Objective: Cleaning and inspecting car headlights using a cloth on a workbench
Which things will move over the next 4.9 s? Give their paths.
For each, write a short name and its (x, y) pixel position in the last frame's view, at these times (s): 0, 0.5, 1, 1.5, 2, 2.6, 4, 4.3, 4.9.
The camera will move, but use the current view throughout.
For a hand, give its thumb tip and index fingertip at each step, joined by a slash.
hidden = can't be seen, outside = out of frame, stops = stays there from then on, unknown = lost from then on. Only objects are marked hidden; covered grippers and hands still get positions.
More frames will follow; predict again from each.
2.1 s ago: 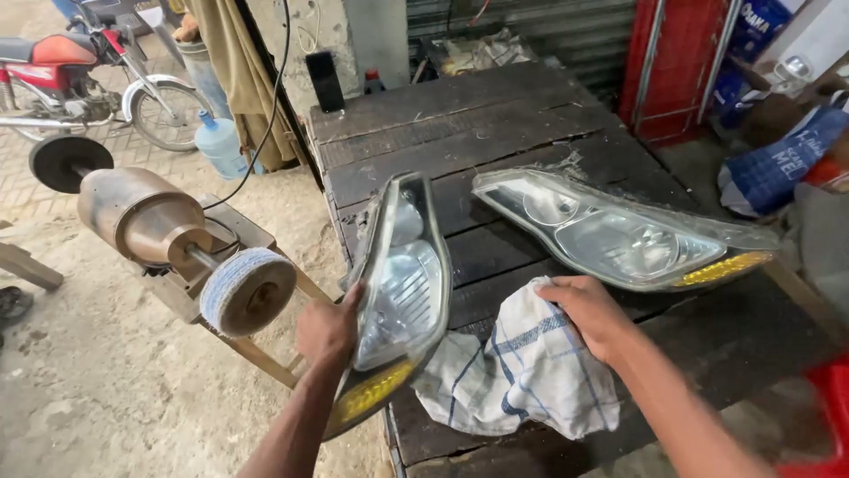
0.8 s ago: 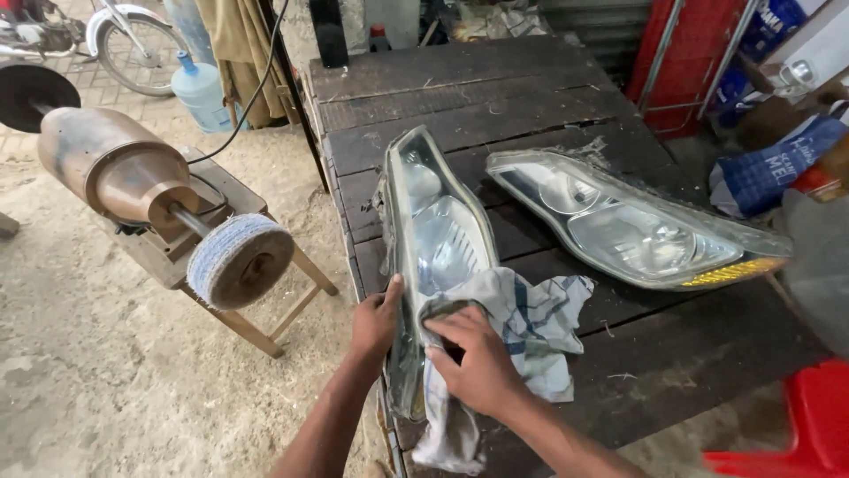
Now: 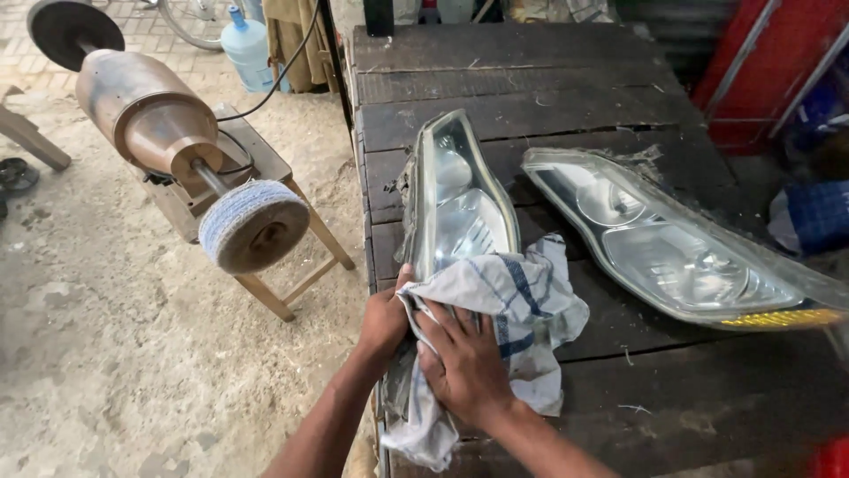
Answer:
car headlight with amber reflector: (458, 246) (455, 245) (448, 251) (442, 238) (441, 225) (437, 205) (435, 251) (445, 230) (436, 228)
white cloth with blue stripes: (484, 339) (472, 352) (467, 357) (486, 313) (495, 274) (473, 240) (467, 205) (482, 174) (470, 254)
left hand: (417, 269)/(429, 302) (405, 292)/(410, 320) (398, 280)/(415, 321) (404, 255)/(411, 300) (407, 250)/(412, 301) (392, 252)/(391, 297) (392, 248)/(387, 297) (392, 251)/(399, 292) (393, 249)/(379, 297)
right hand: (418, 343)/(410, 312) (405, 344)/(407, 307) (418, 324)/(432, 277) (449, 275)/(466, 247) (452, 240)/(455, 208) (414, 267)/(408, 234) (438, 151)/(438, 138) (471, 100)/(481, 107) (467, 218)/(493, 194)

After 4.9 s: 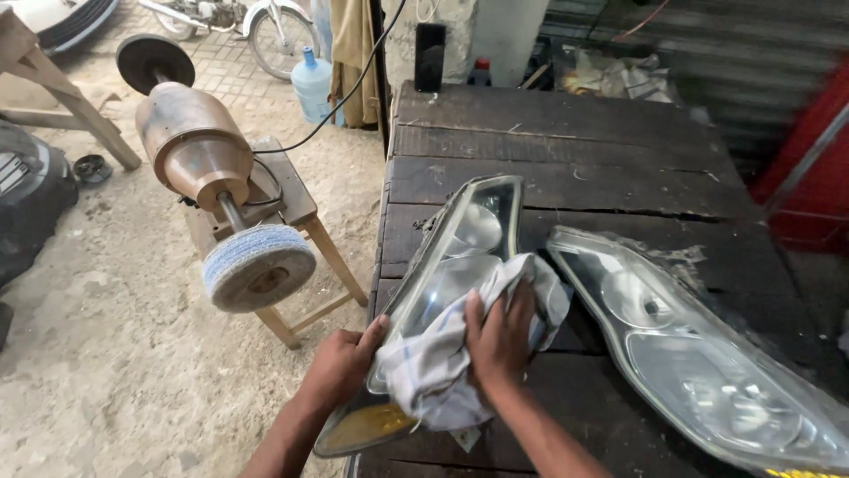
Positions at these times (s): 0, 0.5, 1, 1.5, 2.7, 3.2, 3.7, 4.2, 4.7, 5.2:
car headlight with amber reflector: (438, 305) (437, 298) (455, 259) (439, 303) (448, 302) (445, 309) (447, 292) (461, 261) (440, 314) (444, 315)
white cloth with blue stripes: (471, 339) (466, 349) (451, 355) (457, 371) (435, 400) (427, 404) (451, 393) (475, 336) (488, 243) (499, 261)
left hand: (387, 321)/(363, 371) (362, 316)/(374, 333) (351, 315)/(345, 366) (382, 326)/(384, 364) (360, 318)/(387, 368) (329, 314)/(392, 355) (365, 318)/(360, 369) (389, 312)/(385, 353) stops
right hand: (474, 299)/(506, 276) (452, 300)/(476, 265) (402, 316)/(415, 279) (457, 338)/(502, 306) (318, 465)/(340, 400) (332, 472)/(329, 435) (381, 404)/(406, 341) (411, 337)/(419, 290) (469, 185)/(484, 180) (497, 206)/(523, 193)

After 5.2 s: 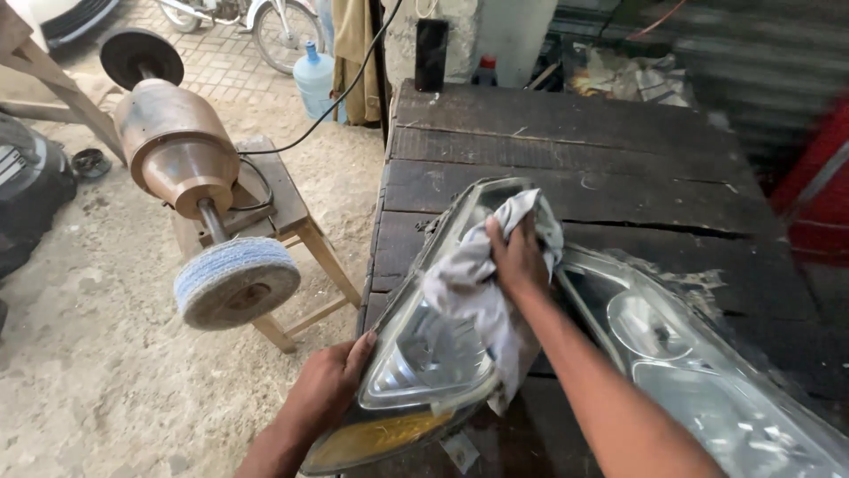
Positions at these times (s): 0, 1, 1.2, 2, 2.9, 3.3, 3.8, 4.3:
car headlight with amber reflector: (431, 339) (439, 296) (438, 267) (445, 254) (470, 265) stops
car headlight with amber reflector: (690, 372) (690, 372) (690, 372) (690, 372) (661, 380) (651, 366) (602, 336) (613, 337)
white cloth with blue stripes: (494, 279) (536, 466) (532, 467) outside outside outside outside outside
left hand: (373, 337)/(365, 382) (380, 307)/(374, 354) (400, 264)/(377, 309) (398, 281)/(376, 272) (641, 318)/(612, 264) (651, 334)/(606, 303) (645, 435)/(576, 416) (672, 427)/(587, 390)
right hand: (493, 222)/(522, 205) outside outside outside outside outside/(822, 477) (782, 397)/(740, 389) outside/(811, 435)

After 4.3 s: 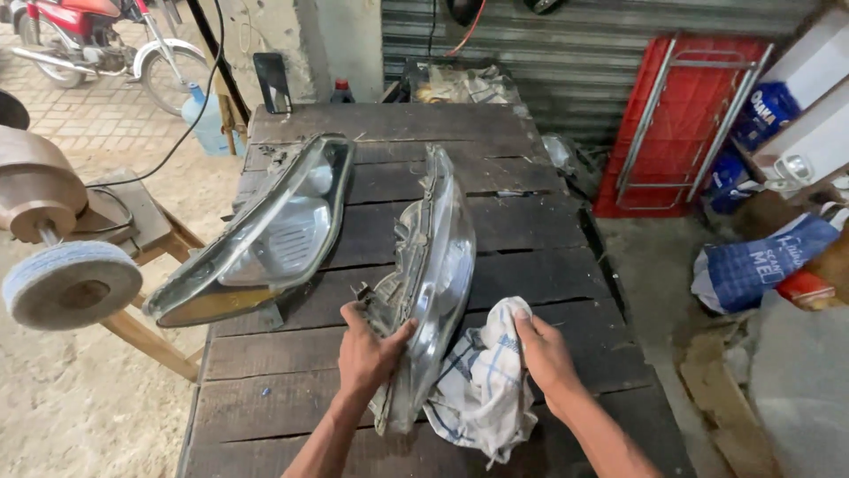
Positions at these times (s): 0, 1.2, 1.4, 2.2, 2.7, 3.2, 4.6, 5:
car headlight with amber reflector: (431, 285) (394, 249) (398, 252) (398, 250) (391, 250) (393, 254) (394, 251) (374, 257)
white cloth with blue stripes: (484, 385) (426, 345) (417, 345) (424, 342) (415, 344) (416, 296) (421, 317) (408, 265)
left hand: (414, 322)/(366, 314) (353, 299)/(354, 320) (357, 300)/(348, 321) (356, 295)/(349, 317) (350, 300)/(345, 319) (349, 308)/(347, 326) (347, 287)/(333, 298) (327, 264)/(315, 288)
right hand: (519, 313)/(514, 310) (384, 325)/(385, 323) (380, 320)/(378, 291) (398, 309)/(399, 282) (386, 317)/(387, 290) (387, 256)/(402, 243) (386, 325)/(384, 297) (393, 217)/(404, 208)

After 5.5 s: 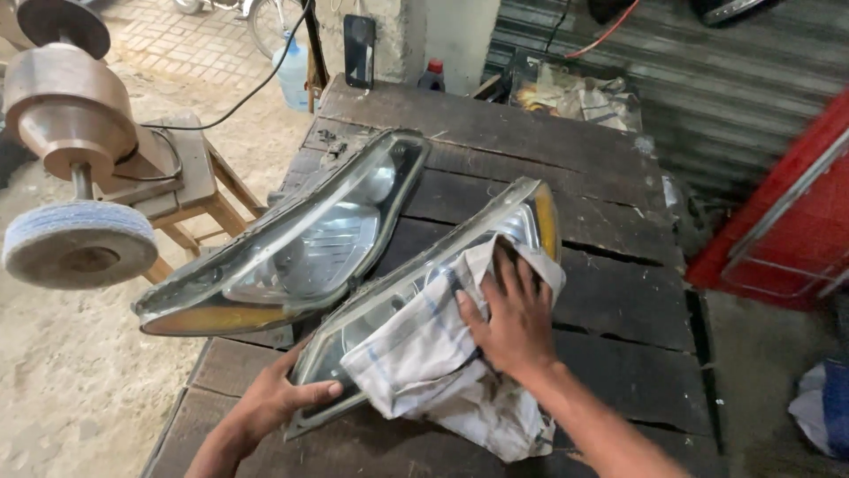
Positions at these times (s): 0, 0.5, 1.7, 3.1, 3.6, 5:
car headlight with amber reflector: (424, 292) (414, 310) (471, 327) (458, 322) (475, 323) (465, 343)
white cloth with blue stripes: (458, 345) (489, 317) (518, 383) (496, 377) (431, 379) (589, 477)
left hand: (339, 382)/(332, 337) (339, 378)/(327, 334) (344, 334)/(333, 342) (300, 357)/(307, 386) (297, 359)/(312, 365) (300, 364)/(318, 370)
right hand: (463, 298)/(477, 280) (491, 245)/(502, 215) (525, 351)/(554, 296) (500, 357)/(524, 329) (354, 368)/(393, 319) (586, 356)/(579, 347)

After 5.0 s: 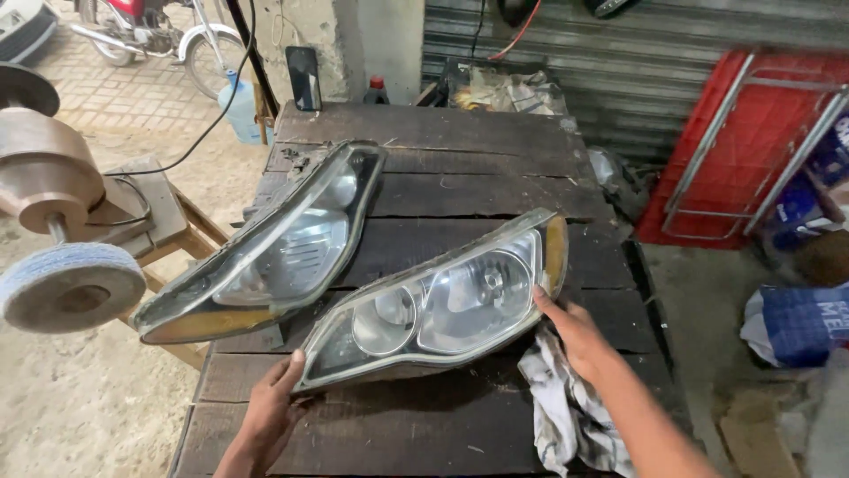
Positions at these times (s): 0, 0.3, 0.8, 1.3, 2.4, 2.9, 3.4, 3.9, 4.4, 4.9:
car headlight with amber reflector: (438, 305) (452, 306) (480, 303) (460, 308) (457, 297) (456, 299) (453, 301) (451, 298) (459, 295) (462, 297)
left hand: (298, 349)/(315, 357) (330, 364)/(321, 343) (364, 336)/(355, 300) (338, 362)/(309, 341) (309, 321)/(329, 325) (311, 320)/(312, 324) (305, 332)/(300, 336) (301, 316)/(328, 323) (360, 299)/(344, 287) (400, 291)/(394, 287)
right hand: (535, 293)/(533, 292) (551, 311)/(542, 299) (573, 331)/(588, 319) (510, 340)/(572, 302) (483, 340)/(511, 247) stops

